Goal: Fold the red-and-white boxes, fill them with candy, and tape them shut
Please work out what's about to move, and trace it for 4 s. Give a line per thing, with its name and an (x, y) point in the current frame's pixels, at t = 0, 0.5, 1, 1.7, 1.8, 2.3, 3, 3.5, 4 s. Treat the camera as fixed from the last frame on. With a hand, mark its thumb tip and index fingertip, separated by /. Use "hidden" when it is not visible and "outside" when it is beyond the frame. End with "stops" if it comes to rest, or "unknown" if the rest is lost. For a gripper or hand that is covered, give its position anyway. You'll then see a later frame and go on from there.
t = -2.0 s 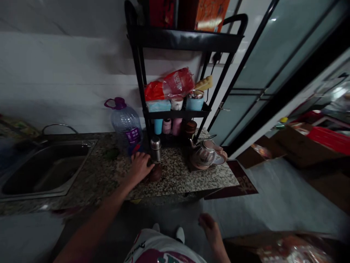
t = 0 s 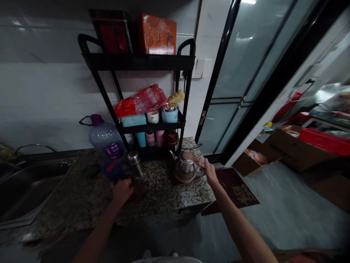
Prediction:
left hand: (129, 187)/(131, 186) (130, 187)/(131, 186) (130, 188)/(133, 188) (136, 190)/(137, 190) stops

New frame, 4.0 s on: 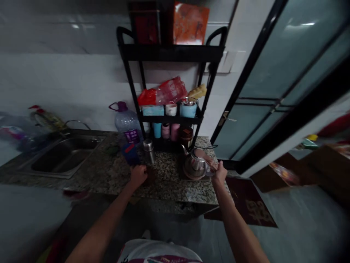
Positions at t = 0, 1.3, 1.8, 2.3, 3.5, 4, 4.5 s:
steel gooseneck kettle: (196, 163) (157, 199) (152, 201) stops
left hand: (143, 173)/(146, 172) (130, 175)/(130, 174) (130, 174)/(130, 174) unknown
right hand: (220, 159)/(215, 165) (183, 202)/(178, 216) (178, 207)/(172, 221) (179, 208)/(173, 222) (180, 207)/(175, 223) (181, 209)/(176, 221) (181, 206)/(176, 220)

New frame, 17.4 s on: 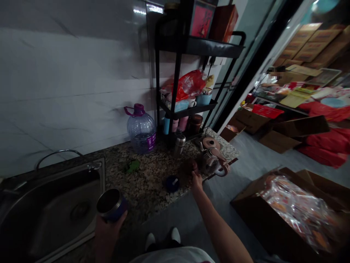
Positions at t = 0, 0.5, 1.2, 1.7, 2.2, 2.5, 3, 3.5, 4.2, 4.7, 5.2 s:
brown clay teapot: hidden hidden (163, 167) (93, 186) (75, 187) (71, 187) (67, 186) (62, 188) (56, 192) (52, 191) (52, 189)
blue steel-lined cup: (112, 205) (116, 212) (97, 207) (72, 207) (64, 207) (62, 208) (59, 208) (56, 212) (55, 214) (55, 216) (51, 218)
left hand: (124, 209)/(110, 209) (130, 215)/(114, 216) (107, 214)/(92, 209) (77, 214)/(62, 208) (65, 218)/(52, 209) (63, 220)/(49, 211) (62, 220)/(48, 210) (60, 224)/(43, 215) (58, 227)/(40, 219) (59, 228)/(41, 219) unknown

